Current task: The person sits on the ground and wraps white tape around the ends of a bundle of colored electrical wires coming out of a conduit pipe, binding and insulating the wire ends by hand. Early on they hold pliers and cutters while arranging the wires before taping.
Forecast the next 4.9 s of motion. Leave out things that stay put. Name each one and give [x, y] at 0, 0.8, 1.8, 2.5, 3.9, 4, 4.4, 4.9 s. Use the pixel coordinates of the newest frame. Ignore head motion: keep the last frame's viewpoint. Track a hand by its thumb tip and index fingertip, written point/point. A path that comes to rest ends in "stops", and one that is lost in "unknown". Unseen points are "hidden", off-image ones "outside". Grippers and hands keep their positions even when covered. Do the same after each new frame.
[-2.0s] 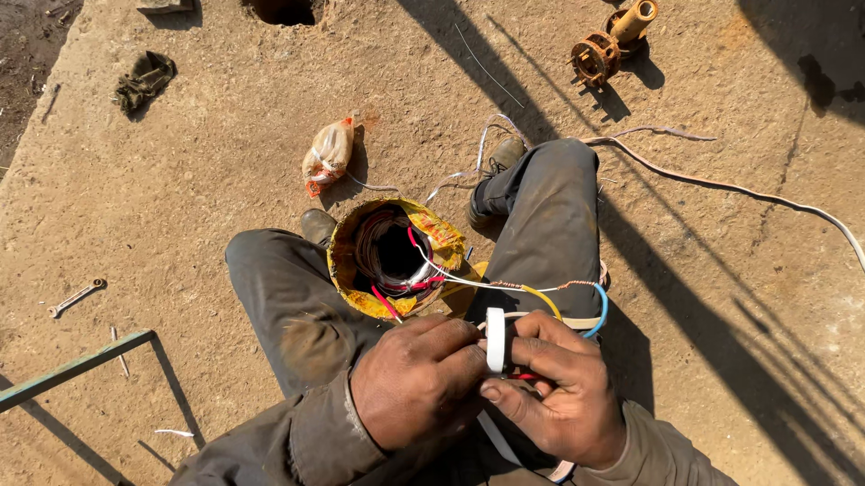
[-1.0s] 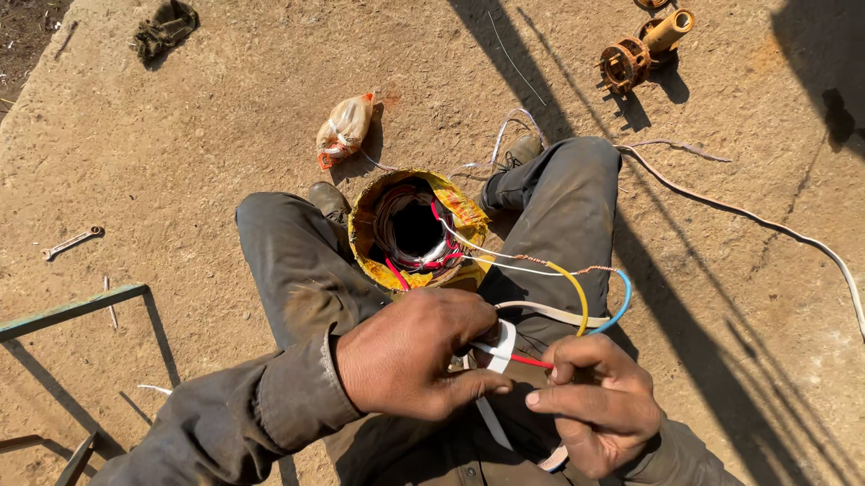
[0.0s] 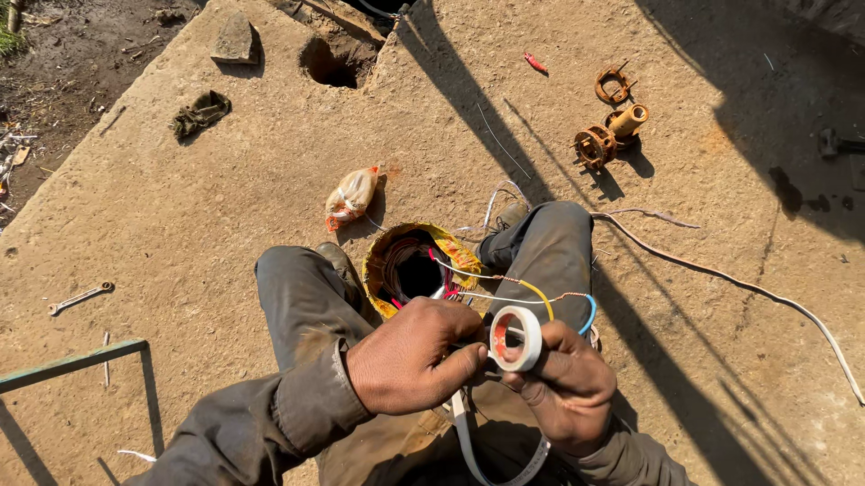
white tape roll: [515, 339] [483, 377] [503, 277] [467, 252] [451, 291] [456, 297] [444, 338] [434, 394]
cable with red, yellow and blue wires: [554, 337] [527, 357] [551, 310] [519, 284] [507, 311] [503, 319] [484, 350] [478, 376]
left hand: [482, 361]/[469, 349] [482, 354]/[464, 350] [498, 328]/[491, 303] [468, 297]/[461, 271] [462, 323]/[434, 309] [460, 337]/[439, 319] [449, 381]/[448, 352] [449, 393]/[454, 404]
right hand: [509, 375]/[509, 354] [507, 400]/[509, 392] [507, 326]/[504, 294] [491, 294]/[491, 272] [476, 320]/[477, 306] [472, 331]/[475, 307] [466, 369]/[440, 335] [474, 386]/[472, 387]

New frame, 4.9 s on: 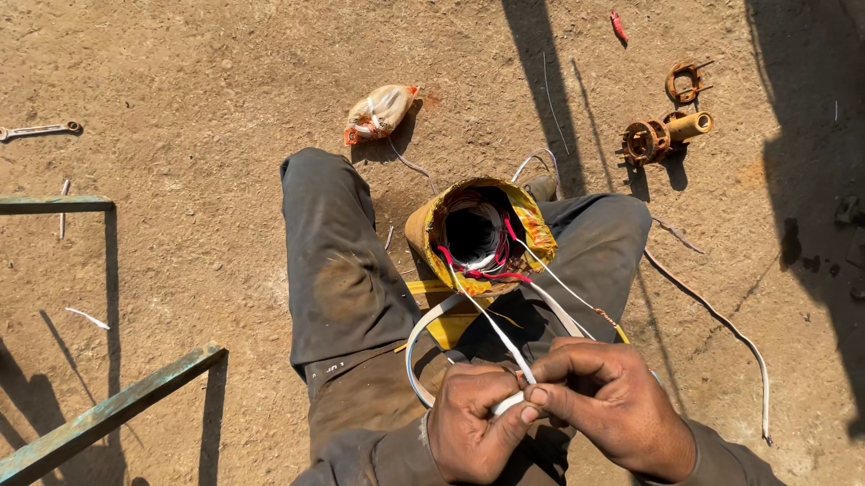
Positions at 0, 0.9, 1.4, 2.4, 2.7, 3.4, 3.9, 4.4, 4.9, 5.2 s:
white tape roll: [508, 401] [474, 424] [459, 435] [516, 370] [506, 385] [475, 365] [457, 402] [538, 243] [548, 253] [561, 327]
cable with red, yellow and blue wires: [554, 392] [555, 403] [540, 419] [594, 387] [561, 410] [581, 389] [555, 372] [570, 360] [568, 352] [576, 364]
left hand: [536, 411]/[524, 414] [509, 416]/[515, 404] [483, 436]/[482, 436] [512, 410]/[524, 375] [518, 423]/[521, 390] [515, 377]/[504, 367] [486, 428]/[471, 399] [545, 277]/[541, 266] [513, 291]/[556, 258] [555, 366]/[568, 353]
right hand: [541, 396]/[533, 394] [511, 402]/[510, 394] [498, 432]/[502, 419] [552, 378]/[579, 353] [545, 439]/[535, 436] [574, 422]/[597, 402] [589, 354]/[573, 335] [586, 337]/[572, 313] [582, 303]/[556, 295] [593, 342]/[583, 292]

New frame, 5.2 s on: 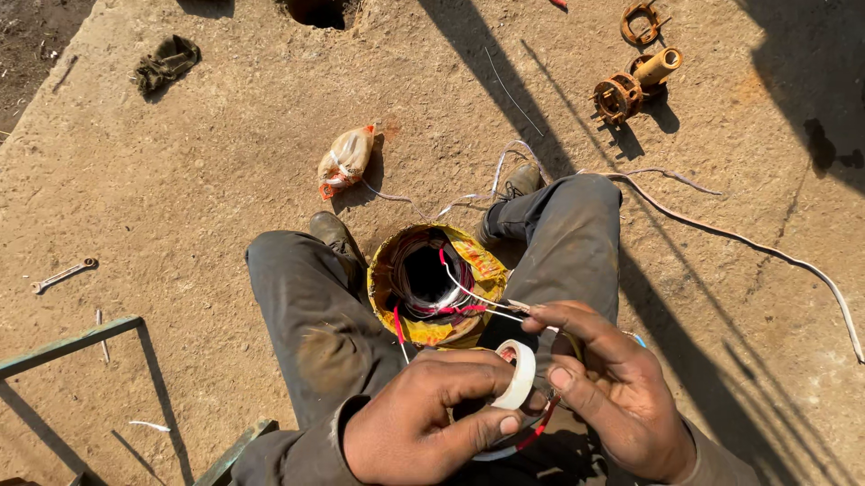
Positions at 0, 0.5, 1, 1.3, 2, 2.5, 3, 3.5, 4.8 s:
white tape roll: [512, 375] [511, 431] [529, 412] [530, 382] [572, 334] [549, 339] hidden hidden [570, 332]
cable with red, yellow and blue wires: [551, 401] [545, 441] [557, 428] [569, 419] [577, 425] [563, 428] [568, 411] [582, 441] [576, 397]
left hand: [511, 424]/[529, 400] [495, 435]/[502, 421] [499, 421]/[503, 369] [502, 416]/[520, 382] [540, 385]/[569, 346] [531, 394]/[554, 358] [555, 371]/[567, 337] [561, 365]/[577, 338] [550, 372]/[569, 335]
right hand: [564, 372]/[542, 318] [542, 429]/[518, 401] [543, 408]/[527, 381] [566, 387]/[576, 327] [570, 385]/[571, 372] [557, 365]/[536, 355] [569, 462]/[567, 444] [539, 425]/[550, 394] [617, 400]/[622, 375]

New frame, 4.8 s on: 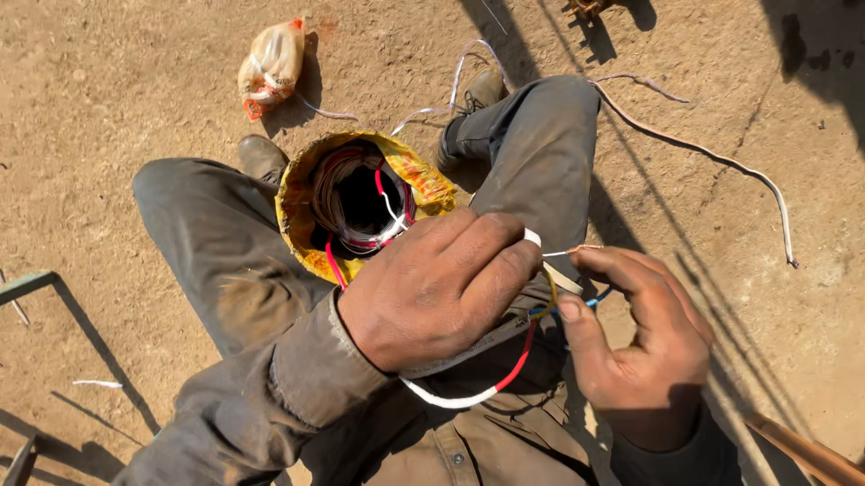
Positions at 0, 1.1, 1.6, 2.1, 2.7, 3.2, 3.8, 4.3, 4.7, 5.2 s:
white tape roll: [530, 240] [514, 238] [516, 263] [497, 268] [479, 262] [485, 271] [466, 298] [491, 280] [470, 332] [483, 267]
cable with red, yellow and blue wires: [535, 317] [534, 325] [524, 330] [522, 349] [521, 355] [515, 355] [522, 363] [526, 360] [527, 364] [525, 357]
left hand: [505, 291]/[528, 244] [487, 310]/[525, 284] [461, 320]/[462, 289] [473, 307]/[454, 255] [475, 321]/[479, 221] [514, 328]/[480, 266] [476, 362]/[495, 297] [476, 334]/[494, 202] [474, 379]/[502, 259] [457, 303]/[457, 169]
right hand: [581, 316]/[588, 288] [527, 269]/[502, 264] [510, 317]/[501, 297] [499, 312]/[505, 299] [496, 300]/[499, 284] [514, 306]/[509, 281] [494, 283]/[487, 269] [499, 303]/[491, 284] [498, 287]/[488, 265] [491, 299]/[483, 281]

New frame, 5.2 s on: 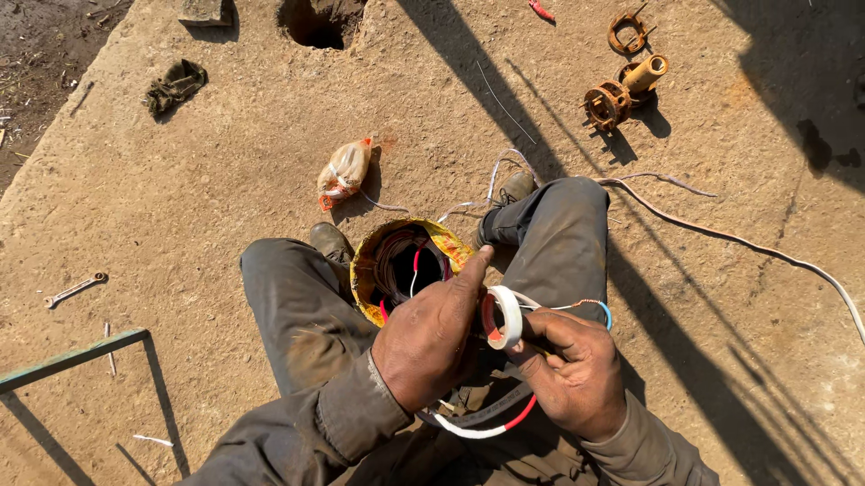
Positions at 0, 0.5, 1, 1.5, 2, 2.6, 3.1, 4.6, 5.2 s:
white tape roll: [501, 317] [479, 326] [495, 305] [483, 314] [500, 310] [493, 328] [505, 310] [490, 356] [496, 320]
cable with red, yellow and blue wires: [535, 392] [533, 389] [531, 388] [543, 388] [539, 388] [547, 366] [536, 381] [545, 379] [547, 385]
left hand: [481, 346]/[481, 245] [497, 367]/[502, 280] [480, 329]/[478, 254] [502, 355]/[501, 283] [483, 328]/[483, 257] [508, 371]/[507, 292] [488, 334]/[501, 248] [500, 381]/[509, 308] [498, 358]/[495, 274]
right hand: [509, 345]/[502, 331] [514, 331]/[507, 314] [509, 336]/[501, 317] [521, 330]/[513, 313] [516, 337]/[506, 321] [525, 321]/[516, 310] [522, 339]/[511, 324] [516, 326]/[509, 312] [521, 339]/[510, 319]

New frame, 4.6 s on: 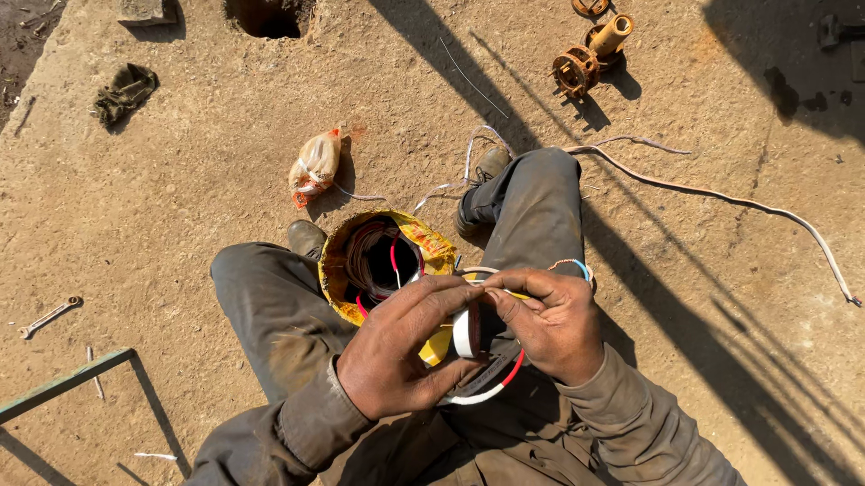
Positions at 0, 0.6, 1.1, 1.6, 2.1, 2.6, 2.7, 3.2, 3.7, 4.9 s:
white tape roll: [465, 332] [469, 296] [481, 342] [453, 282] [446, 280] [447, 286] [456, 278] [442, 312] [454, 298] [458, 283]
cable with red, yellow and blue wires: [523, 348] [527, 354] [521, 371] [524, 379] [521, 378] [523, 383] [527, 383] [524, 373] [518, 372] [521, 360]
left hand: [478, 356]/[479, 283] [475, 334]/[463, 251] [483, 374]/[485, 307] [460, 320]/[423, 225] [471, 321]/[462, 269] [455, 328]/[442, 261] [450, 316]/[430, 234] [469, 349]/[466, 272] [451, 317]/[448, 236] [475, 326]/[465, 252]
right hand: [493, 300]/[485, 288] [499, 312]/[487, 294] [488, 306]/[481, 293] [486, 313]/[481, 299] [487, 308]/[480, 288] [485, 312]/[480, 297] [487, 310]/[484, 296] [489, 304]/[481, 289] [483, 317]/[475, 303] [492, 293]/[487, 280]

